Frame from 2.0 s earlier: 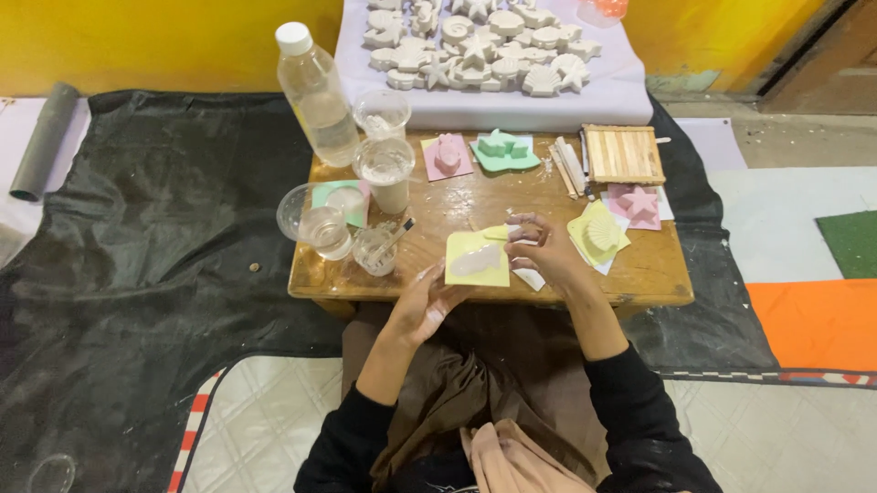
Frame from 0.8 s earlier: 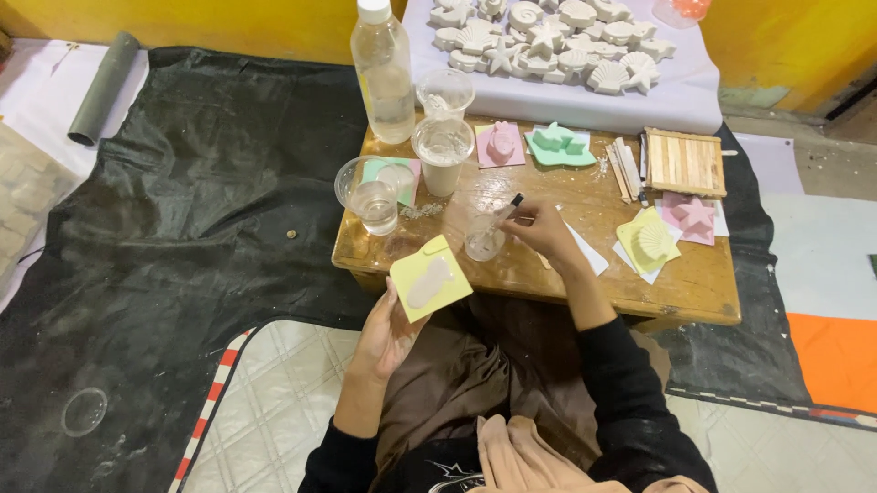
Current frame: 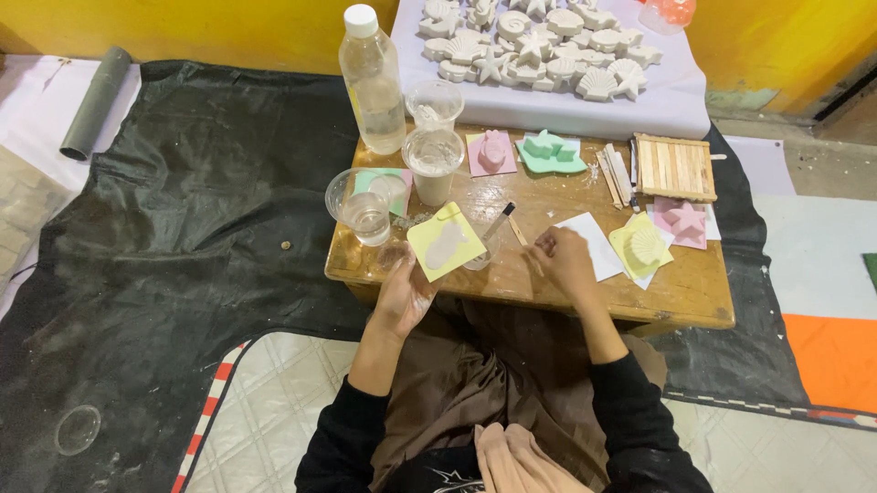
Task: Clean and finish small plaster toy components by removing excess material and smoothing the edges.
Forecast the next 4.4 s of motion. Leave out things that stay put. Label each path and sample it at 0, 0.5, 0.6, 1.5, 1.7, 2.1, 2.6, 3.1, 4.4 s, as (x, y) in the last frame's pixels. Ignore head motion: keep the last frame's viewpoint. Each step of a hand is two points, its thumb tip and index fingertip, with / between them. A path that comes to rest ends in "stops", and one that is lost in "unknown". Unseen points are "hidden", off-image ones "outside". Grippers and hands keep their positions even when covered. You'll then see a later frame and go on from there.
yellow silicone mold with oblong cavity: (445, 242) (458, 237) (463, 236) (479, 241) (478, 240) (481, 236) stops
wooden craft stick: (519, 233) (549, 220) (555, 228) (471, 209) (466, 209) (462, 210) (454, 212) (442, 213) (450, 216)
left hand: (406, 244)/(433, 235) (419, 236)/(447, 230) (425, 233)/(454, 230) (451, 242)/(466, 233) (447, 240)/(464, 233) (451, 240)/(465, 233) (454, 235)/(468, 229) (451, 238)/(465, 229) (456, 231)/(471, 219)
right hand: (531, 250)/(538, 247) (562, 235)/(567, 234) (548, 240)/(555, 229) (504, 217)/(511, 214) (499, 215)/(506, 211) (498, 214)/(505, 214) (497, 216)/(501, 215) (507, 225)/(506, 218) (509, 228)/(507, 225)

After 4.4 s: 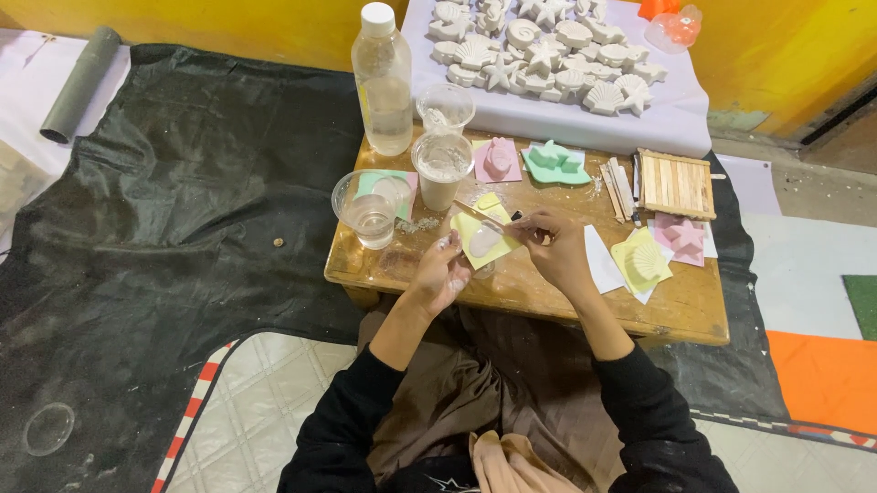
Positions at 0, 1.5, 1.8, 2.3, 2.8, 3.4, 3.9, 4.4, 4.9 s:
yellow silicone mold with oblong cavity: (485, 233) (487, 227) (488, 226) (489, 222) (491, 214) (456, 244) (438, 269) (440, 269) (448, 264)
wooden craft stick: (481, 216) (476, 225) (475, 227) (471, 231) (480, 247) (504, 238) stops
left hand: (457, 232)/(472, 221) (462, 229)/(474, 215) (462, 227)/(472, 212) (457, 228)/(471, 217) (426, 211)/(466, 208) (384, 247)/(433, 230) (401, 273)/(420, 258) (404, 276)/(422, 267) (415, 266)/(430, 263)
right hand: (510, 232)/(508, 228) (503, 240)/(505, 234) (502, 242)/(504, 236) (501, 245)/(502, 237) (510, 257)/(514, 247) (530, 256)/(534, 248) (527, 249)/(530, 244) (524, 250)/(529, 242) (528, 243)/(534, 238)

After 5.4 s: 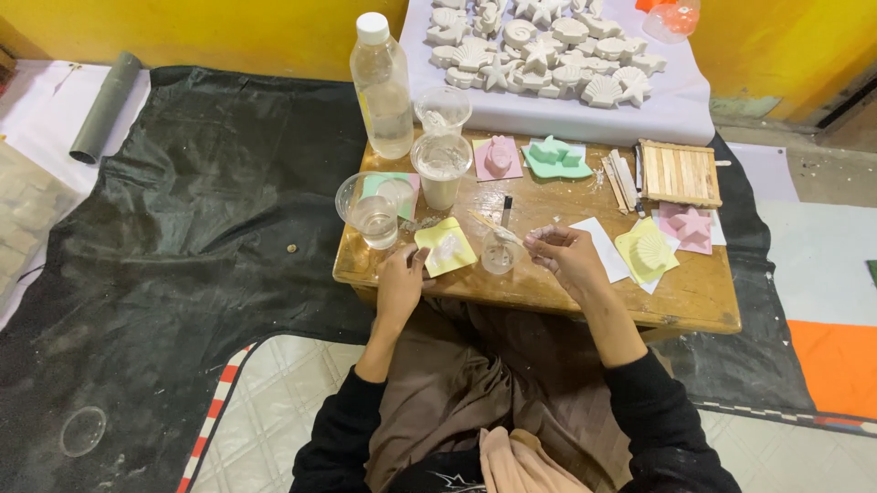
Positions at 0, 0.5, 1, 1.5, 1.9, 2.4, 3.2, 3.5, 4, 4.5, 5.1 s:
wooden craft stick: (499, 230) (499, 224) (499, 225) (508, 239) (511, 241) (515, 238) (509, 227) (506, 224) (507, 226) (476, 221) (473, 233)
clear plastic cup of water: (371, 212) (371, 212) (384, 200) (531, 122) (552, 133) (544, 166) stops
green and pink silicone mold: (392, 193) (392, 193) (392, 193) (392, 193) (392, 193) (392, 193) (392, 193) (398, 185) (374, 200) (462, 243) (476, 248)
left hand: (430, 244)/(423, 247) (407, 224)/(327, 205) (420, 211)/(363, 172) (565, 136)/(519, 66) (572, 141)/(568, 74) (565, 181)/(564, 114) (367, 145)/(358, 156) (375, 184)/(365, 191) (354, 198)/(360, 190) (429, 237)/(441, 224) (441, 241)/(456, 230)
right hand: (524, 240)/(529, 235) (526, 237)/(531, 232) (523, 239)/(529, 235) (524, 242)/(530, 241) (523, 246)/(531, 246) (526, 246)/(533, 245) (531, 241)/(535, 236) (530, 238)/(536, 234) (533, 240)/(538, 235) (505, 241)/(512, 233) (510, 238)/(516, 246)

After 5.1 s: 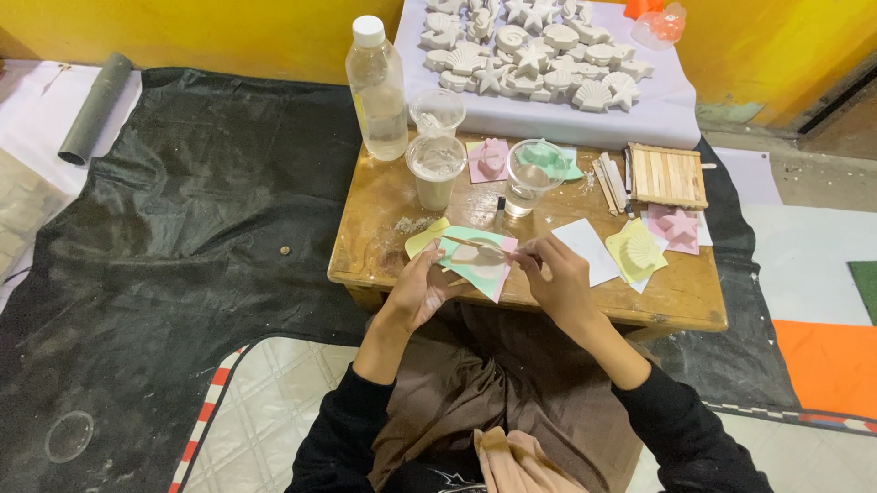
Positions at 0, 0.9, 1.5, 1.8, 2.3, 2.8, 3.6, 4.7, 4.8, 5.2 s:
yellow silicone mold with oblong cavity: (425, 238) (425, 238) (425, 238) (425, 238) (425, 238) (425, 238) (448, 251) (475, 276) (494, 276) (535, 258)
wooden craft stick: (476, 245) (501, 250) (535, 239) (527, 247) (588, 253) (612, 182) (603, 186) stops
green and pink silicone mold: (476, 259) (475, 257) (423, 243) (364, 210) (381, 183) (388, 184) (379, 181) stops
left hand: (441, 252)/(455, 240) (436, 251)/(455, 235) (387, 243)/(399, 231) (337, 214)/(340, 207) (357, 176)/(359, 170) (366, 183)/(358, 172) (419, 250)/(413, 246) (444, 283)/(448, 283) (464, 280)/(465, 276) (512, 255)/(505, 249)
right hand: (511, 250)/(517, 257) (538, 277)/(536, 282) (549, 276)/(553, 283) (546, 271)/(549, 271) (588, 271)/(593, 272) (625, 200)/(622, 198) (541, 235)/(547, 253) (510, 250)/(519, 256) (546, 253)/(547, 272) (581, 278)/(591, 267)

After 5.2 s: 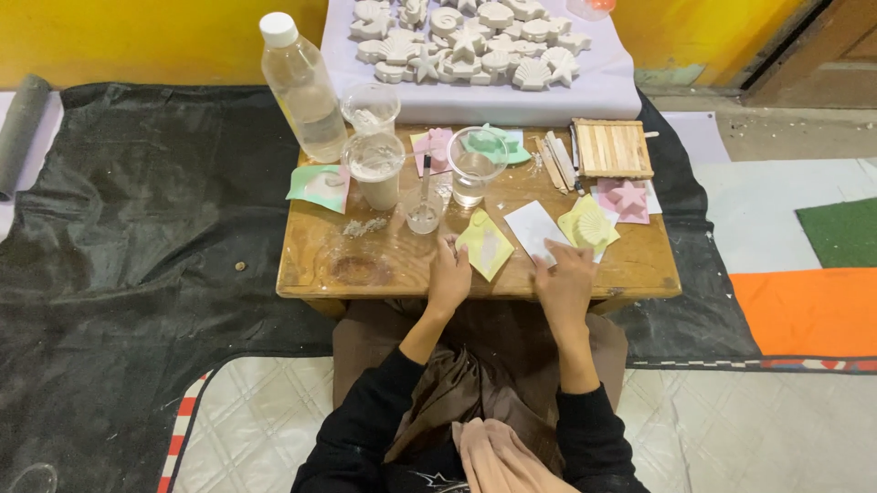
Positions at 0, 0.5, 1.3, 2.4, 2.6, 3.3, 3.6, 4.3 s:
yellow silicone mold with oblong cavity: (484, 245) (486, 251) (493, 237) (525, 244) (540, 266) (653, 260) (638, 261) (627, 255)
white paper card: (536, 230) (546, 226) (479, 248) (541, 255) (557, 279) (680, 268) (664, 258) (647, 253)
left hand: (464, 244)/(458, 238) (471, 260)/(464, 254) (467, 239)/(439, 228) (498, 208)/(492, 226) (540, 264)/(529, 253) (635, 265)/(616, 260) (609, 290)/(605, 282) (445, 227)/(388, 194)
right hand: (535, 258)/(543, 246) (550, 255)/(553, 257) (483, 281)/(488, 281) (554, 231)/(549, 237) (561, 250)/(563, 257) (668, 257)/(667, 253) (648, 252)/(647, 240) (530, 220)/(526, 215)

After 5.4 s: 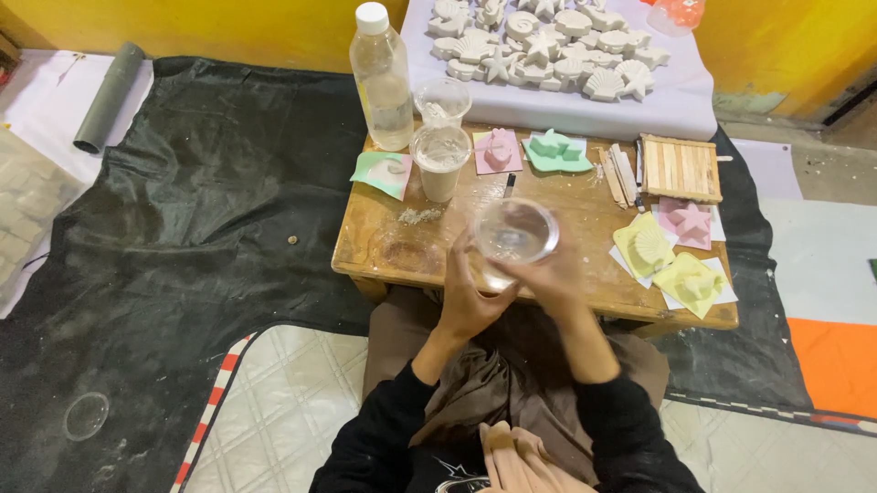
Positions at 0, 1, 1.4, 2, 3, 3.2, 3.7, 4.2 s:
small clear mixing cup with spoon: hidden (499, 233) (499, 231) (423, 226) stops
clear plastic cup of water: (508, 244) (365, 198) stops
yellow silicone shell mold: (644, 245) (644, 245) (644, 245) (644, 245) (535, 236) (511, 230) (533, 231) (525, 223)
white paper card: (633, 267) (633, 267) (633, 267) (633, 267) (600, 225) (582, 217) stops
left hand: (526, 282)/(477, 228) (403, 213)/(342, 174) (496, 249)/(478, 212) (407, 232)/(403, 211) (523, 248)/(526, 234) (497, 231)/(506, 213) (526, 232)/(523, 207) (515, 210)/(506, 210)
right hand: (476, 261)/(516, 206) (450, 221)/(473, 200) (503, 257)/(525, 214) (418, 252)/(438, 227) (528, 254)/(552, 225) (501, 251)/(521, 220) (544, 231)/(544, 218) (559, 215)/(548, 207)

